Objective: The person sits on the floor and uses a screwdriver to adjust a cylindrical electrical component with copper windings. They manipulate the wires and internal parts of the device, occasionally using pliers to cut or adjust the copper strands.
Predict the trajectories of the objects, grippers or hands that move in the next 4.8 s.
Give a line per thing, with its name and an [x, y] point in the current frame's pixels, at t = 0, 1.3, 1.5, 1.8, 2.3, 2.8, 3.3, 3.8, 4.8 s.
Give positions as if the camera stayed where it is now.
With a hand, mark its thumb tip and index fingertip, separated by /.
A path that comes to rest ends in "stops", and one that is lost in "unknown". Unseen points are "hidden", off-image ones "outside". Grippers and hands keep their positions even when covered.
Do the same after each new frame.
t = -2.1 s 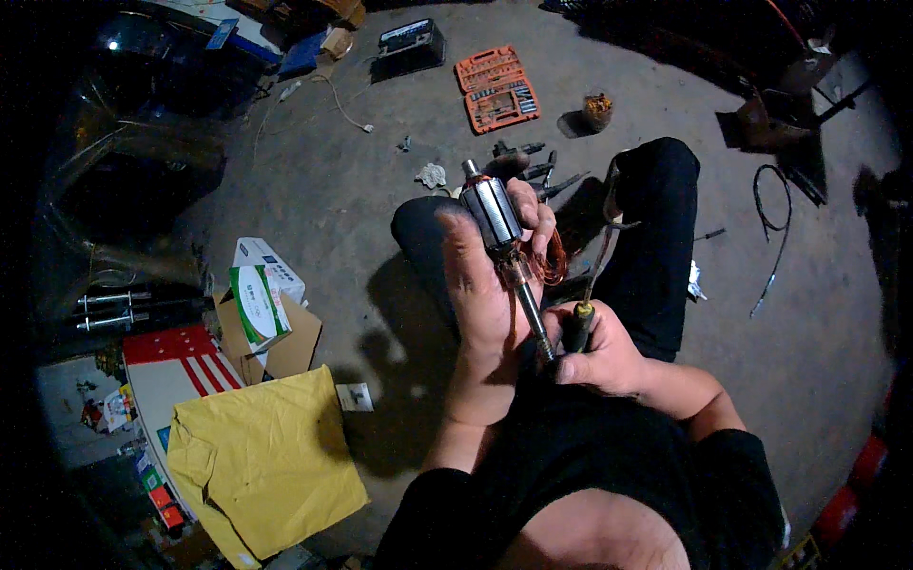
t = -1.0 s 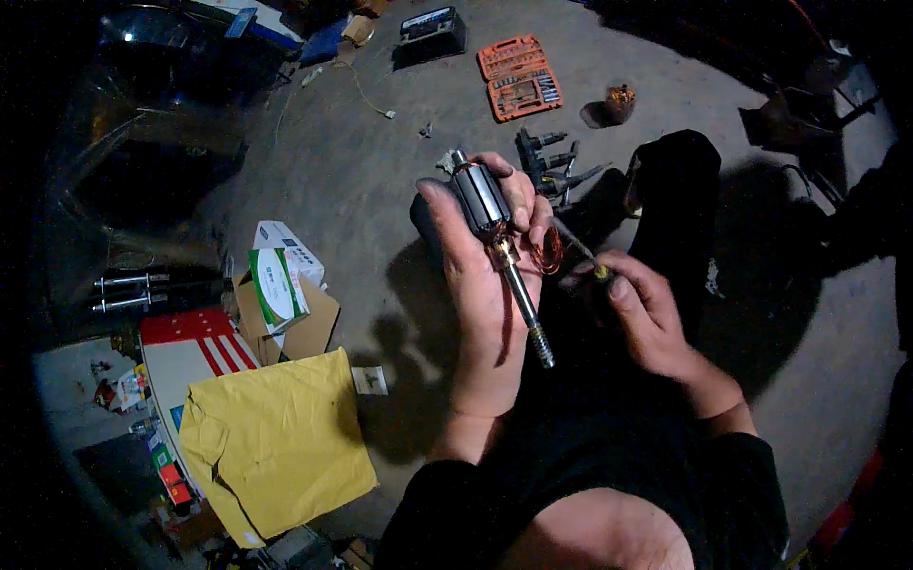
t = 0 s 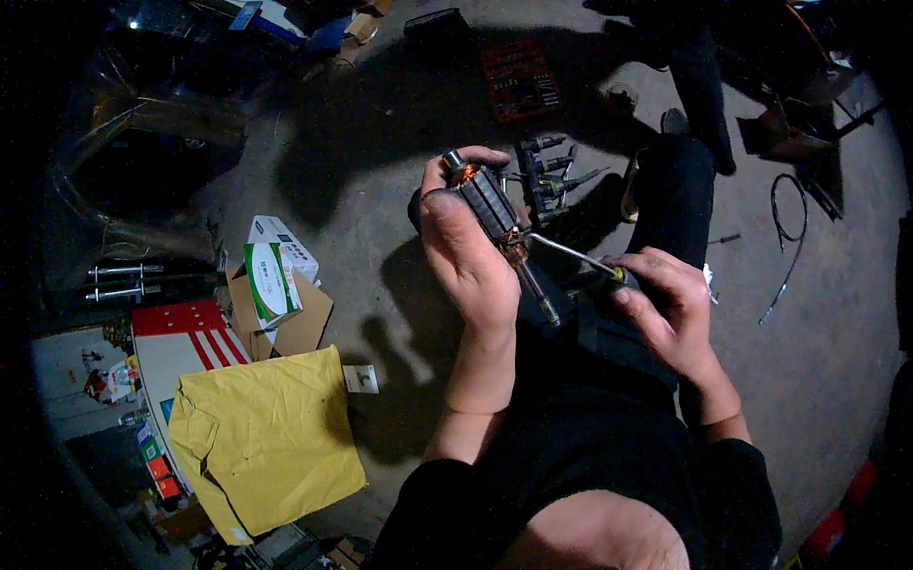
cylindrical motor armature with copper windings: [492, 214] [477, 223] [482, 224] [493, 221] [470, 224] [474, 216] [470, 216] [493, 217] [499, 207]
bent screwdriver with black and yellow handle: [613, 272] [586, 285] [575, 290] [571, 291] [566, 290] [571, 289] [577, 290] [582, 281] [591, 269]
left hand: [427, 200]/[487, 159] [446, 180]/[468, 171] [442, 179]/[478, 168] [450, 172]/[509, 176] [430, 182]/[455, 177] [418, 177]/[474, 174] [422, 175]/[470, 170] [452, 162]/[504, 173] [469, 151]/[521, 177]
right hand: [616, 294]/[611, 260] [588, 302]/[581, 276] [580, 304]/[572, 292] [580, 297]/[564, 306] [570, 306]/[565, 292] [579, 301]/[559, 273] [580, 305]/[566, 273] [589, 291]/[568, 282] [603, 276]/[571, 276]

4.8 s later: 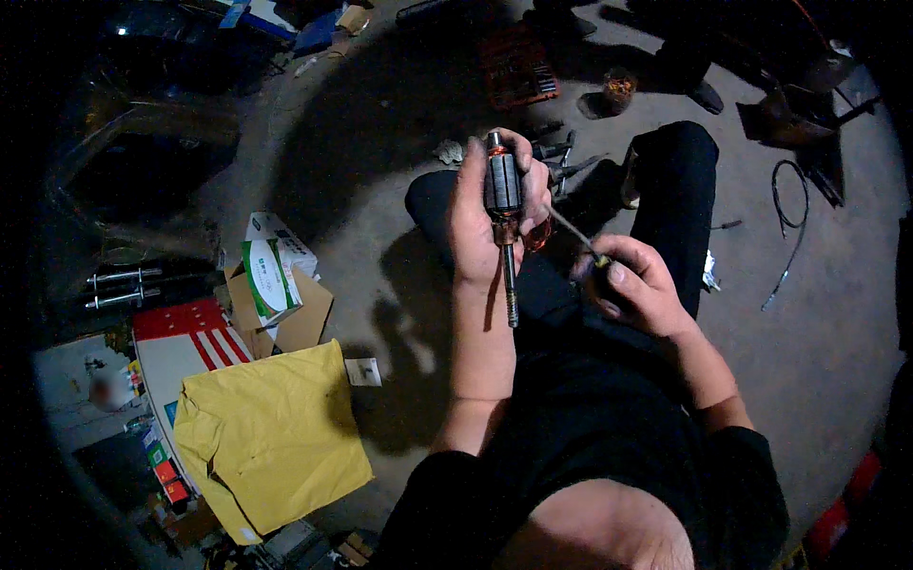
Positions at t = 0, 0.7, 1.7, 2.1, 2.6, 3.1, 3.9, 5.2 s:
cylindrical motor armature with copper windings: [502, 197] [457, 180] [505, 163] [511, 181] [584, 180] [578, 190] [586, 194] [609, 163]
bent screwdriver with black and yellow handle: [598, 259] [581, 205] hidden hidden hidden hidden hidden hidden
bundle of loose copper wire: [539, 235] [506, 204] hidden hidden hidden hidden hidden hidden
left hand: [469, 138]/[524, 165] [430, 146]/[469, 147] [469, 131]/[505, 133] [473, 145]/[513, 148] [551, 152]/[575, 149] [575, 164]/[580, 172] [577, 161]/[587, 165] [592, 193]/[586, 215]
right hand: [611, 267]/[577, 266] [584, 220]/[588, 218] [530, 202]/[541, 181] [547, 193]/[547, 190] [622, 159]/[620, 152] [620, 211]/[615, 209] [603, 188]/[593, 199] [621, 142]/[614, 152]

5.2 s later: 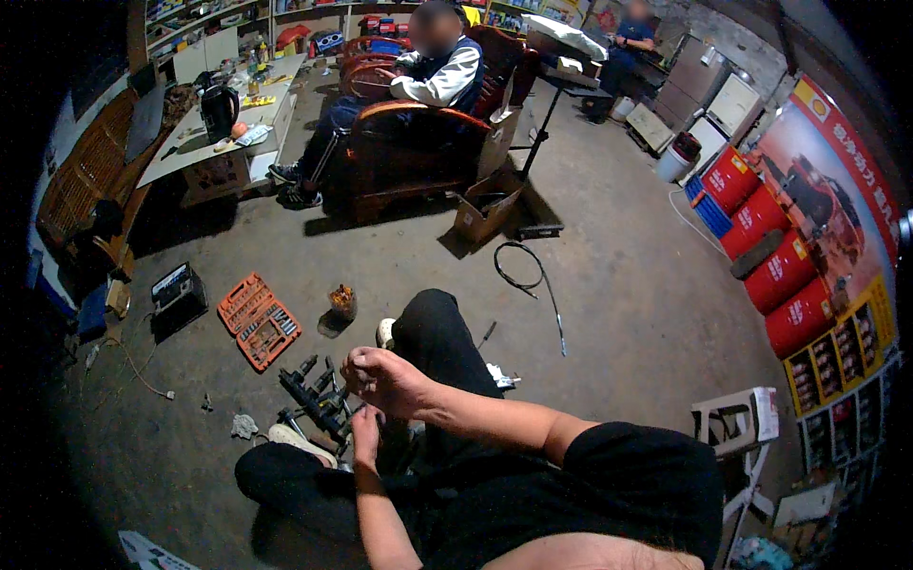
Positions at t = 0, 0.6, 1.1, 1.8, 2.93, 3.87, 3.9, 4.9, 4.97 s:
cylindrical motor armature with copper windings: [359, 378] [375, 363] [380, 347] [376, 377] [368, 412] [386, 407] stops
bundle of loose copper wire: hidden [366, 428] [357, 432] [343, 411] [338, 396] [368, 410] [368, 410] [372, 427] [373, 428]
left hand: [370, 399]/[377, 418] [346, 391]/[352, 417] [325, 395]/[336, 412] [274, 384]/[295, 362] [271, 404]/[298, 387] [375, 397]/[373, 396] [377, 398]/[374, 400] [384, 421]/[381, 423] [383, 421]/[380, 423]
right hand: [358, 357]/[358, 367] [378, 344]/[391, 367] [385, 334]/[375, 341] [376, 364]/[374, 368] [365, 403]/[362, 407] [384, 399]/[382, 398] [385, 400]/[383, 398] [398, 427]/[390, 411] [400, 428]/[391, 412]

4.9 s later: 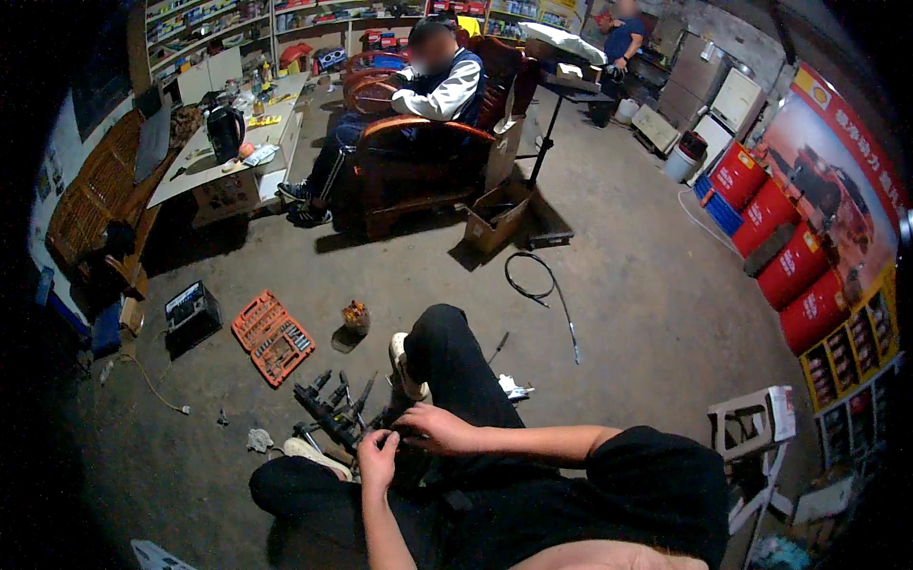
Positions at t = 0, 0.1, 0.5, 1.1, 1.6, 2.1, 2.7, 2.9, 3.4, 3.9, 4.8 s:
cylindrical motor armature with copper windings: [398, 425] [399, 426] [409, 427] [408, 416] [388, 416] [390, 416] [391, 419] [389, 418] [391, 420] [391, 429] [389, 443]
left hand: [395, 434]/[393, 436] [394, 435]/[392, 437] [399, 436]/[398, 437] [394, 421]/[394, 420] [370, 416]/[374, 412] [377, 423]/[376, 416] [367, 423]/[372, 417] [351, 427]/[365, 421] [361, 424]/[361, 415] [381, 428]/[372, 407] [385, 432]/[377, 407]
right hand: [409, 441]/[401, 425] [411, 441]/[402, 426] [412, 439]/[402, 418] [414, 423]/[398, 405] [386, 405]/[383, 400] [391, 407]/[384, 411] [394, 407]/[390, 419] [392, 405]/[390, 419] [393, 408]/[386, 424] [391, 420]/[389, 433] [393, 444]/[387, 451]

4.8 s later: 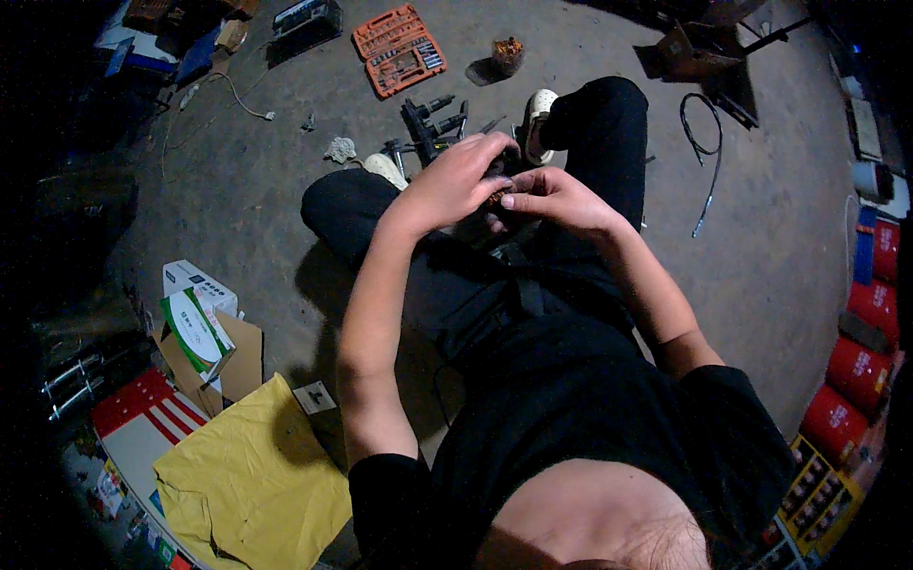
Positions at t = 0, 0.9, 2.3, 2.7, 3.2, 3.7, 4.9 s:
cylindrical motor armature with copper windings: [501, 197] [519, 197] [520, 188] [525, 183] [536, 159] [523, 136] [522, 165]
left hand: [504, 181]/[509, 147] [502, 196]/[507, 181] [502, 184]/[511, 168] [503, 178]/[513, 158] [506, 167]/[512, 149] [518, 172]/[511, 169] [481, 168]/[485, 166]
right hand: [507, 200]/[492, 205] [524, 192]/[509, 201] [528, 175]/[511, 187] [530, 169]/[516, 181] [548, 150]/[529, 157] [529, 148]/[528, 132] [524, 160]/[516, 172]

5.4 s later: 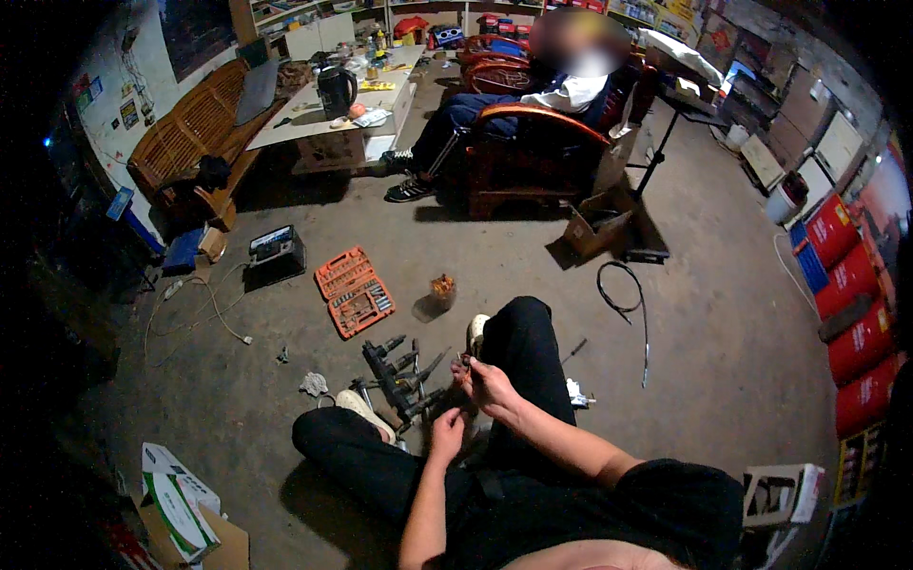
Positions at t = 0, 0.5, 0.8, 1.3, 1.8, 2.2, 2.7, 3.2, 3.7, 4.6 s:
cylindrical motor armature with copper windings: [466, 370] [455, 391] [465, 402] [462, 387] [458, 366] [464, 394] [459, 365] [468, 360] [473, 407] [450, 374]
left hand: [463, 415]/[461, 409] [461, 415]/[457, 414] [444, 409]/[442, 407] [453, 410]/[457, 403] [458, 414]/[458, 410] [435, 404]/[437, 404] [460, 409]/[464, 408] [455, 410]/[458, 403] [434, 399]/[439, 398] [436, 411]/[439, 415]
right hand: [472, 357]/[462, 364] [458, 389]/[451, 378] [468, 410]/[464, 404] [460, 380]/[452, 387] [463, 356]/[453, 362] [469, 396]/[465, 390] [465, 362]/[456, 352] [483, 348]/[466, 342] [473, 403]/[469, 405] [445, 386]/[450, 361]

